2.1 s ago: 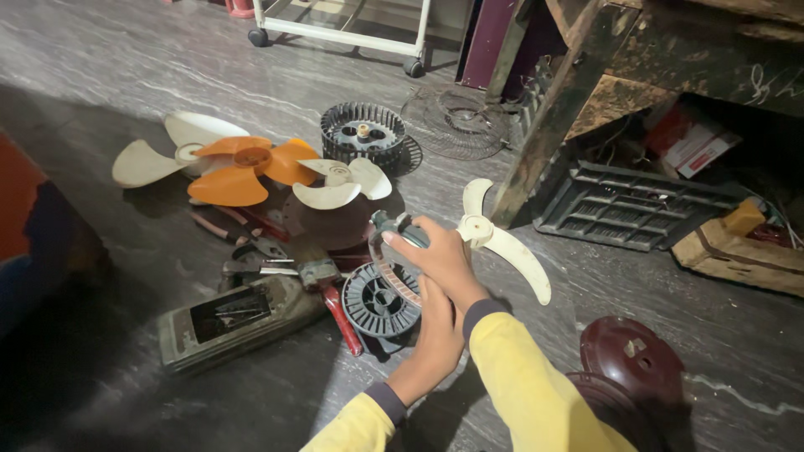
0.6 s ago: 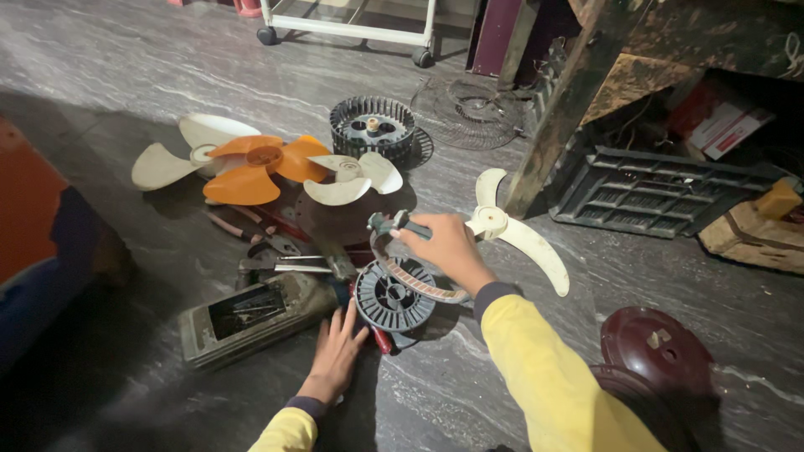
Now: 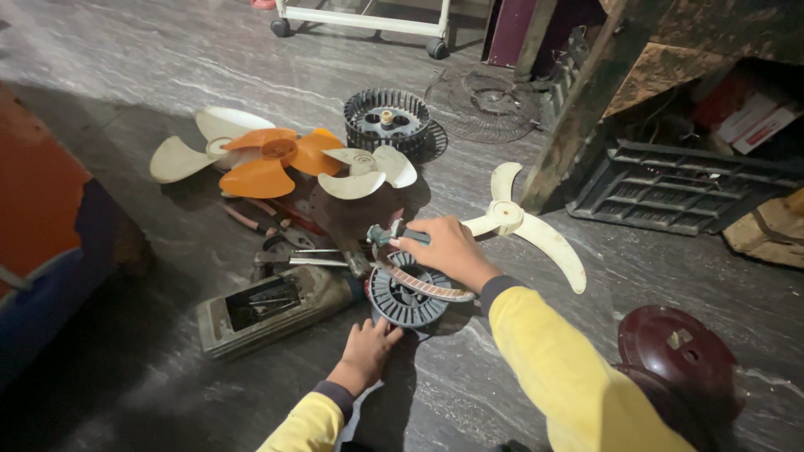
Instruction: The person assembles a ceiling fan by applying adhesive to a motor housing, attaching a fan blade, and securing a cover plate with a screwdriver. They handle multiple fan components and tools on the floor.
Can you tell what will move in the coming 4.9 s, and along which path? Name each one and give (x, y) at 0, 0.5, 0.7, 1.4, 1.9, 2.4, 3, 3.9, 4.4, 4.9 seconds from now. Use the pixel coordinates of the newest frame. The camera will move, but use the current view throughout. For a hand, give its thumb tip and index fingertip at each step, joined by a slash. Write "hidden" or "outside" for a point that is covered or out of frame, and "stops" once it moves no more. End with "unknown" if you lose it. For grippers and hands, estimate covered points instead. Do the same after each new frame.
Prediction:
grey plastic ring with bracket: (421, 264) (425, 245) (414, 245) (405, 243) (404, 237) (414, 245) (405, 239) (411, 238) (405, 233) (399, 233)
red-handled paintbrush: (364, 280) (366, 273) (351, 270) (337, 266) (351, 252) (346, 274) (406, 296) (381, 277) (379, 261) (388, 254)
left hand: (380, 366)/(402, 330) (376, 339)/(373, 317) (358, 292)/(335, 284) (346, 277)/(335, 281) (357, 267)/(345, 266) (339, 293)/(328, 290) (403, 381)/(411, 352) (387, 341)/(388, 317) (376, 329)/(386, 310) (390, 300)/(388, 295)
right hand: (396, 244)/(410, 228) (403, 222)/(415, 210) (389, 226)/(400, 217) (378, 220)/(383, 211) (383, 203)/(385, 198) (403, 215)/(395, 208) (398, 211)/(394, 202) stops

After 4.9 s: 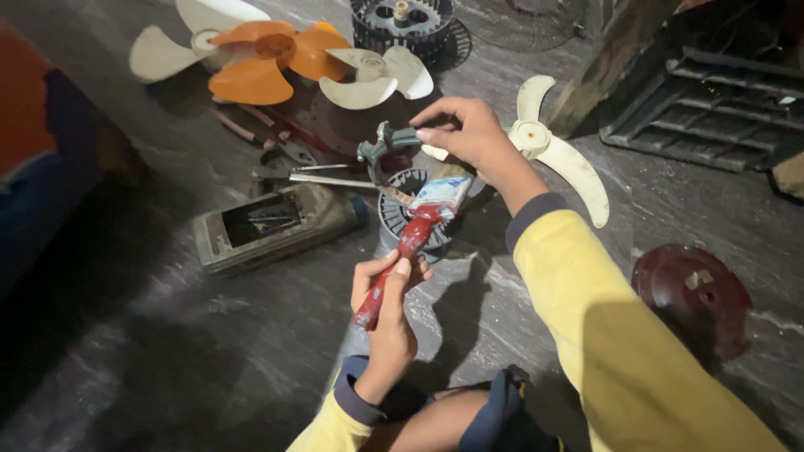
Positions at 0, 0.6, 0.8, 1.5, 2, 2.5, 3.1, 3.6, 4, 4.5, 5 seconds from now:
grey plastic ring with bracket: (418, 169) (435, 157) (431, 158) (467, 146) (440, 147) (448, 144) (476, 121) (456, 134) (464, 135) (475, 140) (487, 130)
red-handled paintbrush: (416, 231) (426, 231) (433, 219) (445, 204) (392, 207) (393, 213) (452, 172) (483, 192) (491, 203) (515, 236) (444, 179)
left hand: (403, 269)/(401, 260) (432, 256)/(426, 252) (413, 246)/(417, 245) (455, 239)/(455, 224) (388, 264)/(398, 240) (378, 276)/(393, 258) (452, 215)/(447, 214) (481, 225)/(478, 218) (483, 243)/(480, 243) (522, 264)/(514, 264) (439, 224)/(427, 223)
right hand: (422, 139)/(418, 123) (430, 129)/(427, 116) (430, 126)/(425, 113) (446, 116)/(444, 103) (432, 112)/(430, 100) (443, 108)/(440, 95) (460, 98)/(458, 85) (452, 99)/(450, 88) (460, 101)/(458, 88) (470, 101)/(470, 87) (484, 96)/(494, 78)

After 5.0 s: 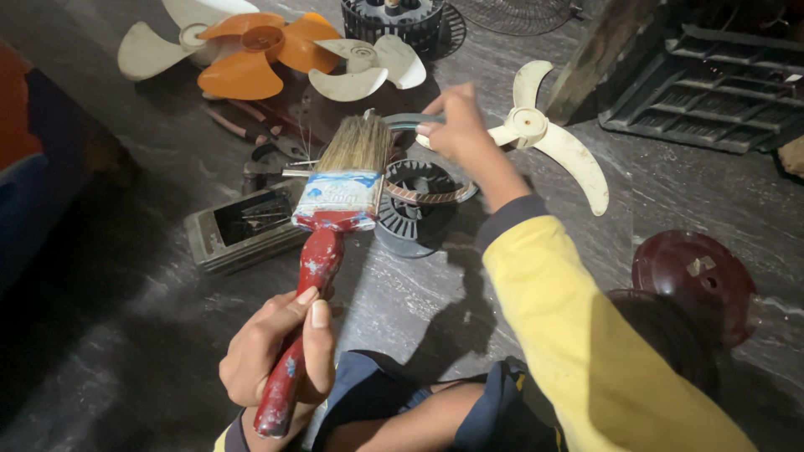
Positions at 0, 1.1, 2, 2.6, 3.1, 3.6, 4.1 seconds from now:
grey plastic ring with bracket: (425, 159) (409, 173) (393, 172) (408, 162) (406, 159) stops
red-handled paintbrush: (323, 251) (289, 216) (245, 237) (245, 228) (225, 240) (263, 213) (266, 196)
left hand: (316, 300)/(302, 300) (313, 253)/(303, 244) (265, 289)/(254, 289) (223, 259)/(219, 281) (204, 267)/(204, 286) (261, 244)/(239, 246) (271, 211)/(253, 187)
right hand: (419, 127)/(429, 107) (451, 167)/(460, 97) (442, 177)/(436, 134) (459, 168)/(461, 141) (456, 164)/(459, 133) (458, 159)/(462, 127) (458, 157)/(462, 124)

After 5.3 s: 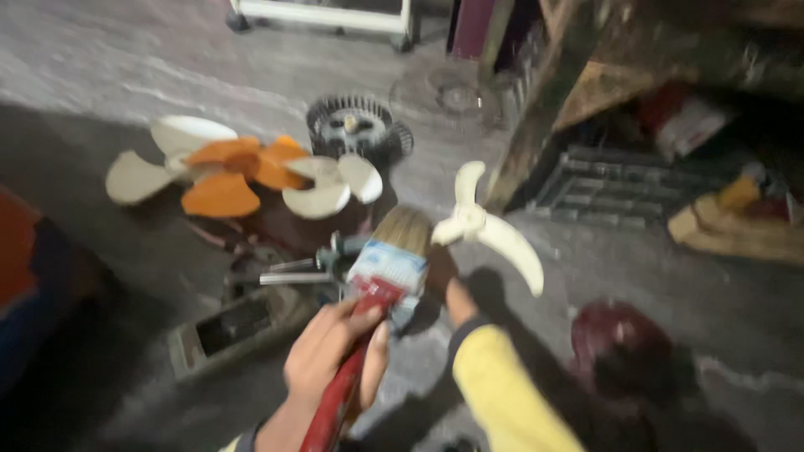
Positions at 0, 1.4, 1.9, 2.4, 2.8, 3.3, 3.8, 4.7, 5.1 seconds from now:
grey plastic ring with bracket: (356, 250) (394, 264) (389, 261) (401, 261) (392, 264) (383, 260) (393, 271) (376, 262) (369, 254)
red-handled paintbrush: (372, 308) (407, 346) (390, 334) (404, 319) (380, 328) (379, 359) (427, 370) (393, 335) (373, 322)
left hand: (373, 342)/(367, 330) (416, 357)/(410, 347) (402, 339)/(394, 328) (428, 346)/(414, 318) (379, 332)/(387, 324) (392, 368)/(386, 359) (432, 386)/(429, 372) (404, 341)/(396, 330) (388, 331)/(377, 321)
right hand: (417, 255)/(414, 232) (441, 266)/(434, 238) (438, 262)/(431, 234) (443, 265)/(437, 239) (443, 267)/(436, 242) (444, 263)/(427, 234) (458, 265)/(441, 224) (441, 267)/(452, 221) (448, 243)/(443, 246)

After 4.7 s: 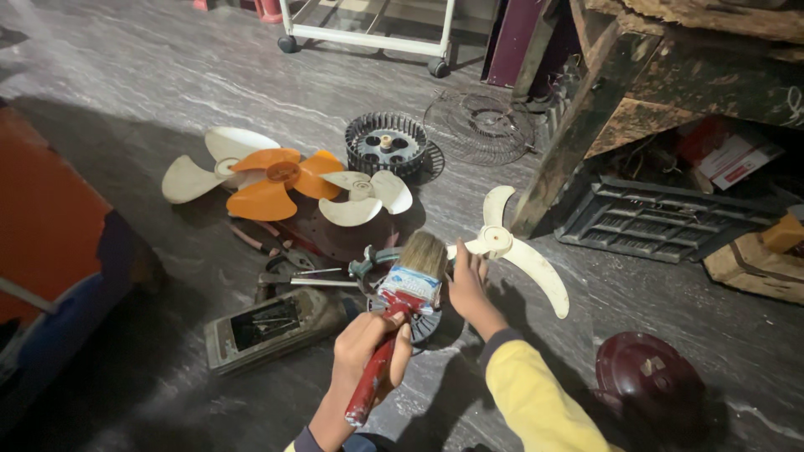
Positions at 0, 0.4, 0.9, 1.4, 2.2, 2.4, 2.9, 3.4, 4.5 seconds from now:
grey plastic ring with bracket: (392, 269) (387, 262) (382, 264) (397, 278) (388, 277) (388, 278) (389, 284) (393, 289) (400, 288)
red-handled paintbrush: (396, 319) (381, 308) (377, 310) (330, 320) (434, 390) (436, 386) (429, 382) (318, 340) (293, 319)
left hand: (404, 325)/(398, 316) (392, 316)/(385, 308) (388, 324)/(381, 313) (340, 337)/(331, 330) (435, 396)/(445, 368) (432, 407)/(446, 372) (442, 419)/(436, 398) (335, 345)/(325, 338) (277, 313)/(280, 324)
right hand: (448, 278)/(461, 238) (456, 257)/(453, 260) (444, 259)/(434, 219) (410, 252)/(411, 228) (399, 254)/(403, 250) (401, 256)/(407, 252) (403, 262)/(410, 256) (403, 254)/(406, 252) (407, 261)/(411, 249)

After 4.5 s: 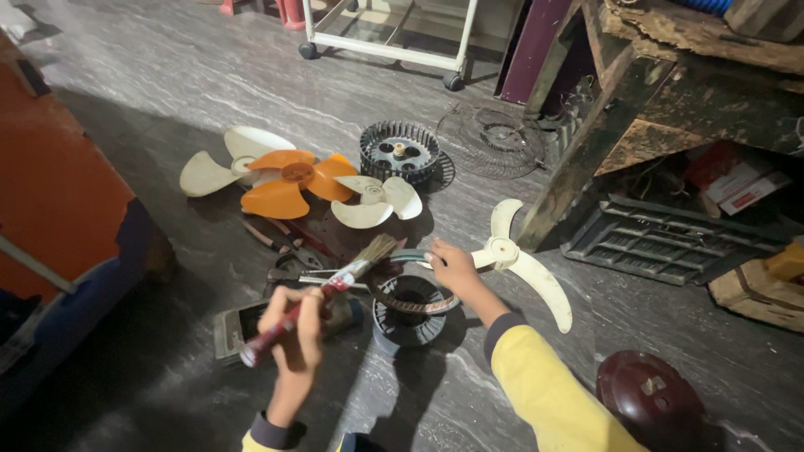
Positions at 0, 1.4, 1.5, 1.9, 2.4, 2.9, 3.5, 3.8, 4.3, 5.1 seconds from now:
grey plastic ring with bracket: (417, 281) (408, 280) (412, 279) (421, 277) (412, 277) (404, 277) (407, 281) (406, 278) (405, 270) (430, 269)
red-handled paintbrush: (327, 294) (332, 271) (343, 277) (369, 261) (325, 270) (292, 304) (305, 315) (314, 303) (314, 286) (404, 300)
left hand: (313, 287)/(314, 298) (342, 263)/(331, 266) (348, 267)/(342, 272) (388, 260)/(377, 257) (341, 273)/(329, 265) (280, 305)/(285, 317) (300, 314)/(295, 324) (314, 304)/(312, 316) (295, 300)/(293, 300) (417, 309)/(410, 303)
right hand: (426, 255)/(430, 244) (428, 252)/(434, 255) (429, 251)/(434, 250) (434, 250)/(436, 245) (430, 253)/(432, 245) (422, 252)/(426, 255) (423, 257)/(425, 259) (423, 252)/(427, 254) (428, 249)/(427, 234) (439, 244)/(439, 231)

